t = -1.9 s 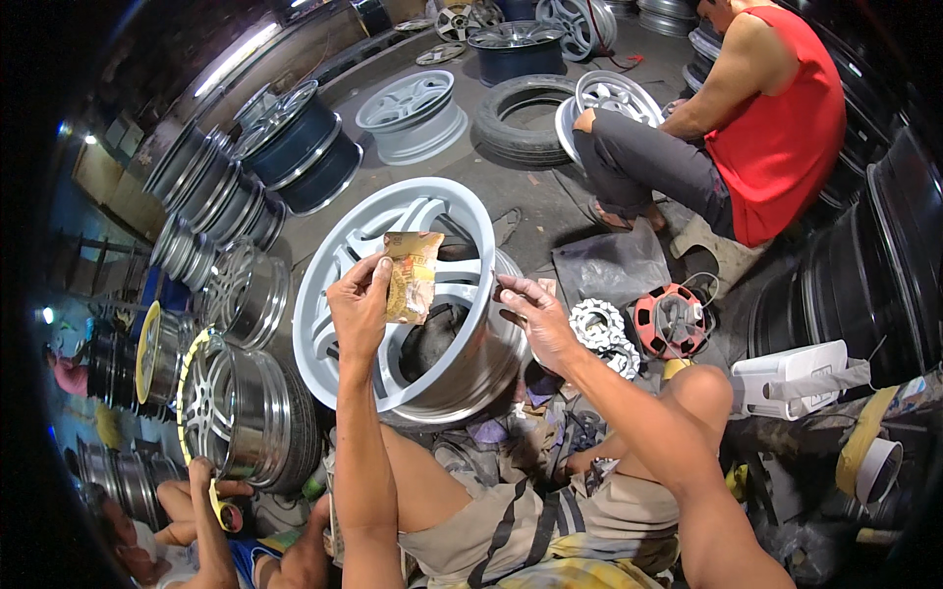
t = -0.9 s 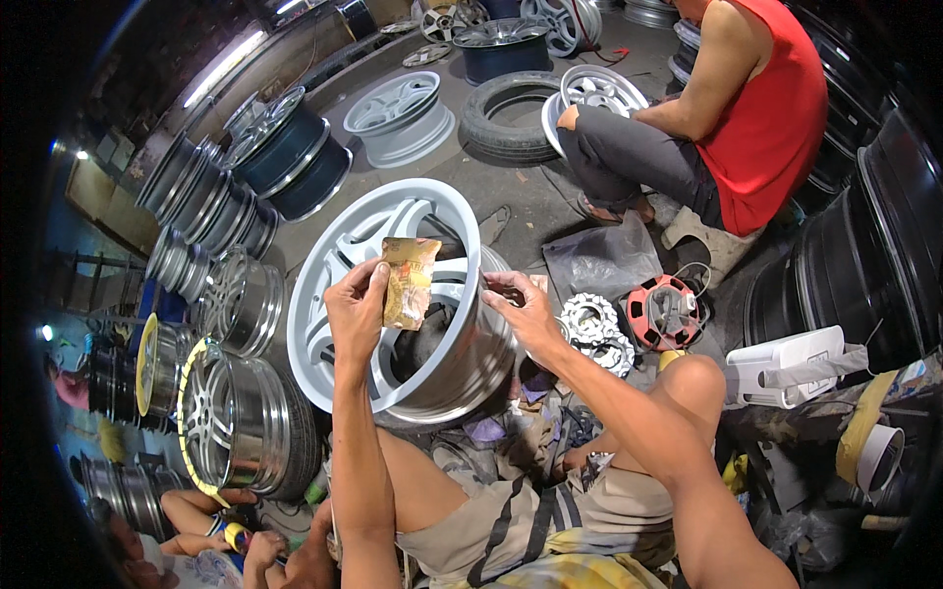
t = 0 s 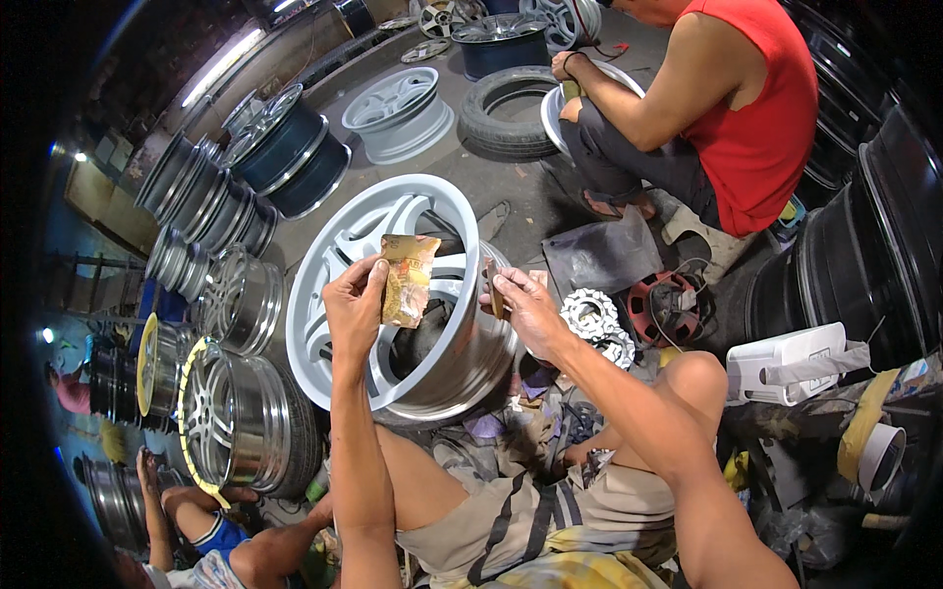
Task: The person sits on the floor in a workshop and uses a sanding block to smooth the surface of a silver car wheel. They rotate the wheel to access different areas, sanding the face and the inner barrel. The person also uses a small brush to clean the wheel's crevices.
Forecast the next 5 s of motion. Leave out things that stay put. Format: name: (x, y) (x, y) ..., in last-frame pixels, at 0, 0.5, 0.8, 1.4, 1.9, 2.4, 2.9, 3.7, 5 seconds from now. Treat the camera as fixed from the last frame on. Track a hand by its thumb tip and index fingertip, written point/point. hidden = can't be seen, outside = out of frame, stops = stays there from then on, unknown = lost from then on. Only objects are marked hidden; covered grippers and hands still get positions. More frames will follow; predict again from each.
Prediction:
gold putty-smeared card: (407, 280) (409, 280) (408, 279) (407, 282) (405, 284) (364, 276) (346, 311) (595, 380) hidden
small metal scraper blade: (495, 290) (499, 295) (500, 284) (500, 281) (502, 291) (516, 268) (613, 214) (583, 239) (531, 243)
left hand: (384, 262)/(390, 258) (383, 264)/(388, 259) (383, 263)/(389, 258) (381, 264)/(387, 261) (380, 266)/(386, 262) (337, 266)/(344, 260) (322, 310)/(327, 300) (578, 376)/(579, 380) (627, 387)/(623, 394)
right hand: (499, 277)/(487, 275) (499, 279)/(491, 278) (498, 274)/(493, 271) (482, 284)/(480, 271) (485, 293)/(485, 280) (506, 267)/(507, 255) (615, 199)/(604, 193) (600, 244)/(593, 236) (545, 257)/(543, 245)

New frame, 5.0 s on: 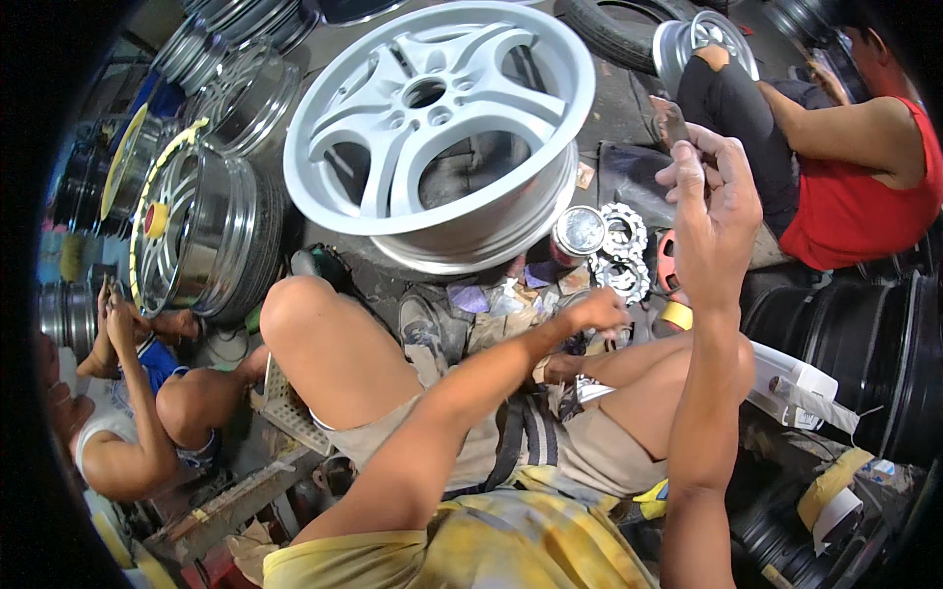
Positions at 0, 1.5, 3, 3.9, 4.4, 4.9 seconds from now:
crumpled beige rag: (513, 312) (561, 297) (525, 313) stops
left hand: (623, 320)/(616, 326) (557, 275)/(554, 274) (462, 276)/(481, 207) (390, 271)/(364, 220) (474, 233)/(450, 227) (465, 244)/(433, 233)
right hand: (682, 149)/(679, 136) (565, 290)/(575, 292) (700, 369)/(705, 363) (700, 371)/(703, 377) (666, 258)/(671, 278) (554, 245)/(527, 255)

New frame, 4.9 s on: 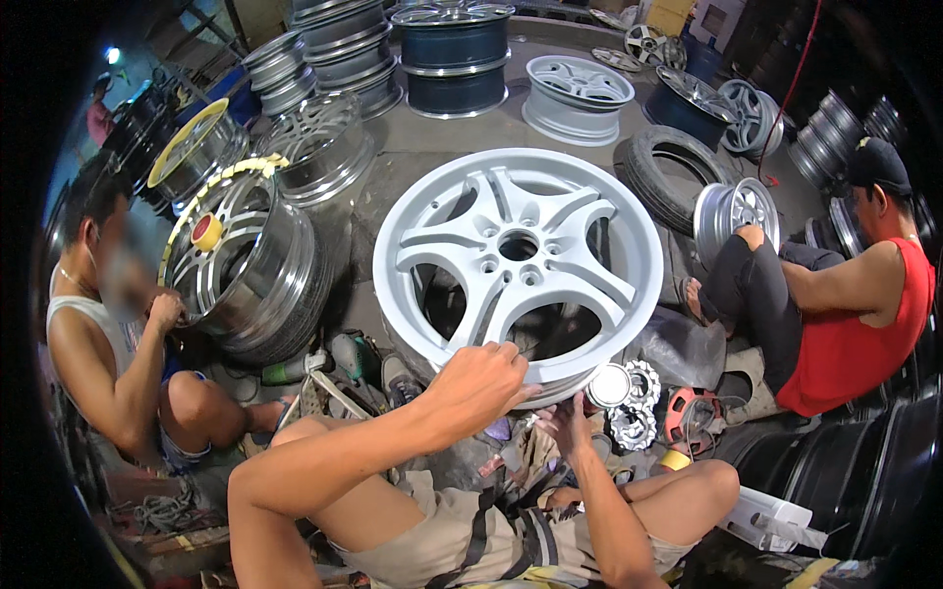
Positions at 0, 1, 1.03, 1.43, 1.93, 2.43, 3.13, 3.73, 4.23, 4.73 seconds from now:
silver five-spoke car wheel: (517, 272) (519, 250) (503, 246) (503, 226) (487, 193) (468, 206) (487, 240) (499, 241) stops
left hand: (532, 392)/(505, 376) (441, 180)/(428, 188) (426, 171)/(417, 180) (433, 140)/(410, 157) (434, 87)/(416, 106) (373, 206)/(374, 220) (387, 260)/(397, 281) (417, 321)/(402, 331) (491, 419)/(463, 415) (544, 399)/(525, 390)
right hand: (580, 390)/(552, 394) (572, 311)/(552, 309) (560, 297)/(541, 298) (565, 261)/(553, 264) (573, 162)/(547, 183) (540, 164)/(530, 178) (570, 220)/(559, 250) (617, 308)/(602, 334) (569, 416)/(570, 403) (585, 394)/(584, 388)

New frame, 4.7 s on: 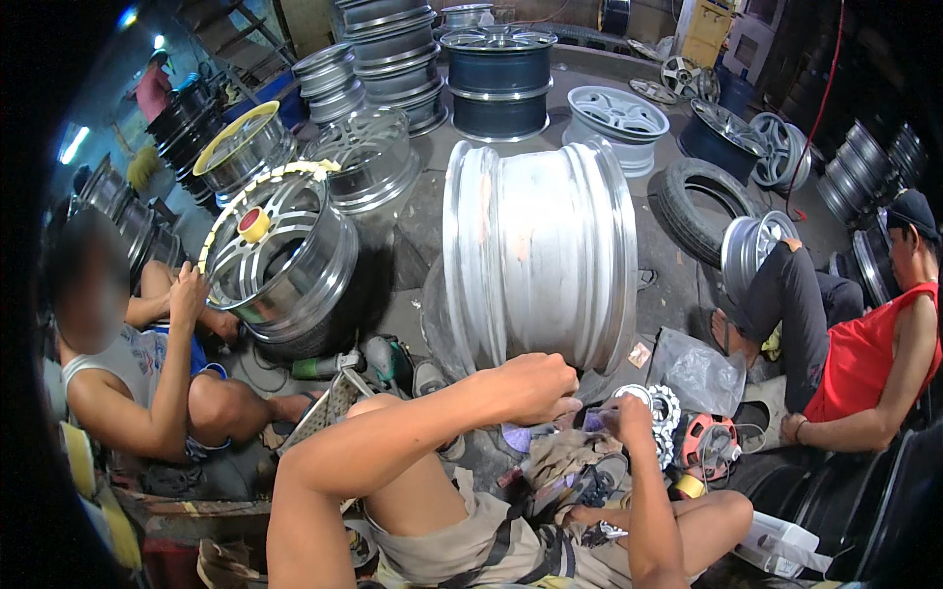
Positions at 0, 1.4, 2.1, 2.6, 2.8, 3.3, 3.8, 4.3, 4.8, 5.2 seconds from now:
silver five-spoke car wheel: (539, 256) (539, 256) (559, 253) (561, 252) (557, 254) (559, 249) stops
purple sandpaper piece: hidden (618, 379) (546, 255) (527, 219) (527, 273) (542, 307) (555, 207) (548, 255) (556, 209) (559, 203)
left hand: (575, 408)/(557, 400) (600, 371)/(596, 363) (494, 222)/(480, 243) (481, 210)/(483, 236) (474, 215)/(475, 240) (478, 216)/(480, 240) (484, 213)/(483, 235) (475, 217)/(474, 236) (483, 216)/(481, 236) (487, 215)/(485, 241)
right hand: (610, 415)/(611, 409) (622, 371)/(602, 358) (551, 276)/(546, 238) (540, 246)/(534, 209) (542, 297)/(534, 261) (554, 332)/(548, 288) (554, 233)/(551, 200) (552, 274)/(548, 243) (563, 232)/(555, 200) (564, 227)/(553, 189)

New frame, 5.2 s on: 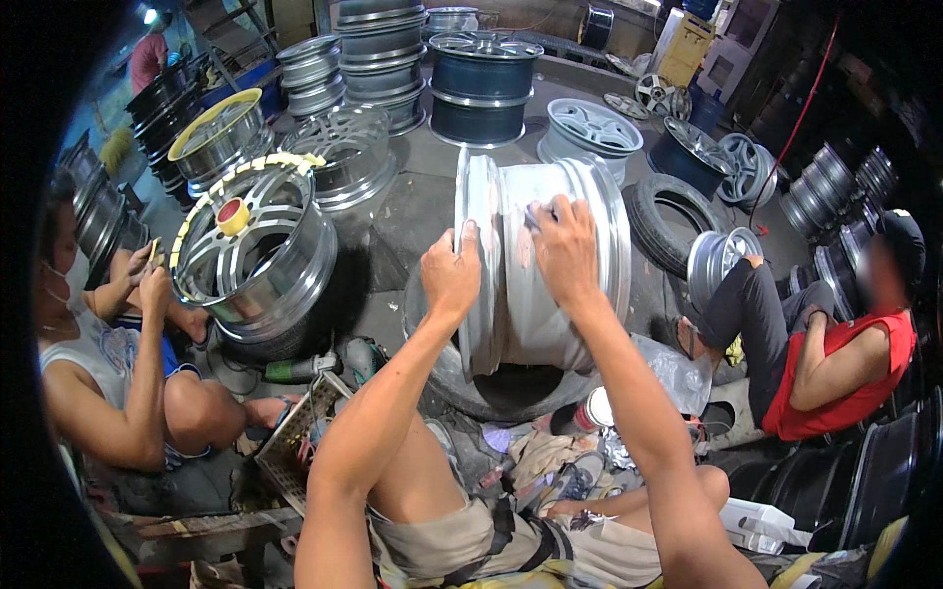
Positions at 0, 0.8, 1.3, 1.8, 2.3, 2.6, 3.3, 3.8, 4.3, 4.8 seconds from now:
purple sandpaper piece: (539, 215) (511, 271) (509, 235) (516, 217) (622, 348) (630, 350) (649, 353) (622, 348) (604, 371) (603, 359)
left hand: (471, 224)/(465, 249) (459, 226)/(453, 251) (465, 226)/(460, 248) (466, 224)/(455, 245) (730, 390)/(601, 362) (799, 558)/(715, 533) (525, 229)/(512, 192) (539, 270)/(520, 232) (596, 364)/(592, 356) (595, 344)/(581, 355)
right hand: (543, 237)/(534, 202) (519, 283)/(512, 252) (517, 254)/(515, 226) (515, 238)/(519, 213) (621, 353)/(620, 339) (649, 356)/(653, 355) (650, 363)/(656, 364) (620, 357)/(626, 353) (607, 371)/(603, 369) (629, 365)/(621, 361)

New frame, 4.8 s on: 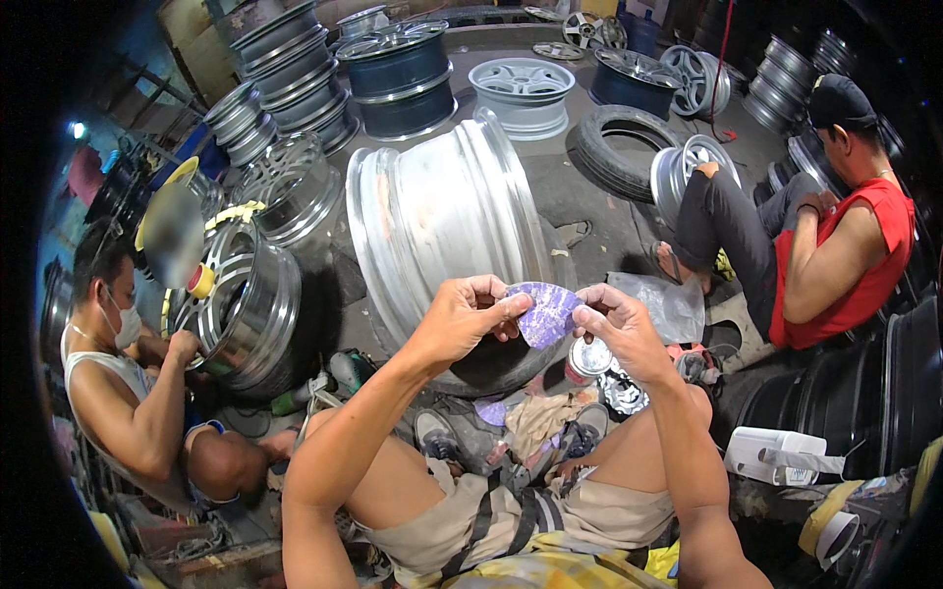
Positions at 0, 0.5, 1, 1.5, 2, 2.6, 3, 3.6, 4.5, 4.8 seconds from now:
purple sandpaper piece: (544, 312) (523, 325) (427, 224) (406, 201) (423, 244) (409, 205) (420, 261) (410, 208) (434, 276) (431, 262)
left hand: (528, 299)/(519, 313) (534, 331)/(539, 334) (439, 233)/(434, 225) (422, 209)/(413, 206) (436, 242)/(427, 241) (418, 208)/(411, 207) (432, 254)/(425, 249) (415, 207)/(405, 208) (441, 286)/(444, 271) (436, 270)/(435, 251)
right hand: (576, 312)/(569, 309) (549, 325)/(543, 319) (476, 165)/(482, 160) (479, 160)/(496, 130) (489, 162)/(503, 134) (479, 170)/(492, 147) (483, 170)/(493, 151) stops

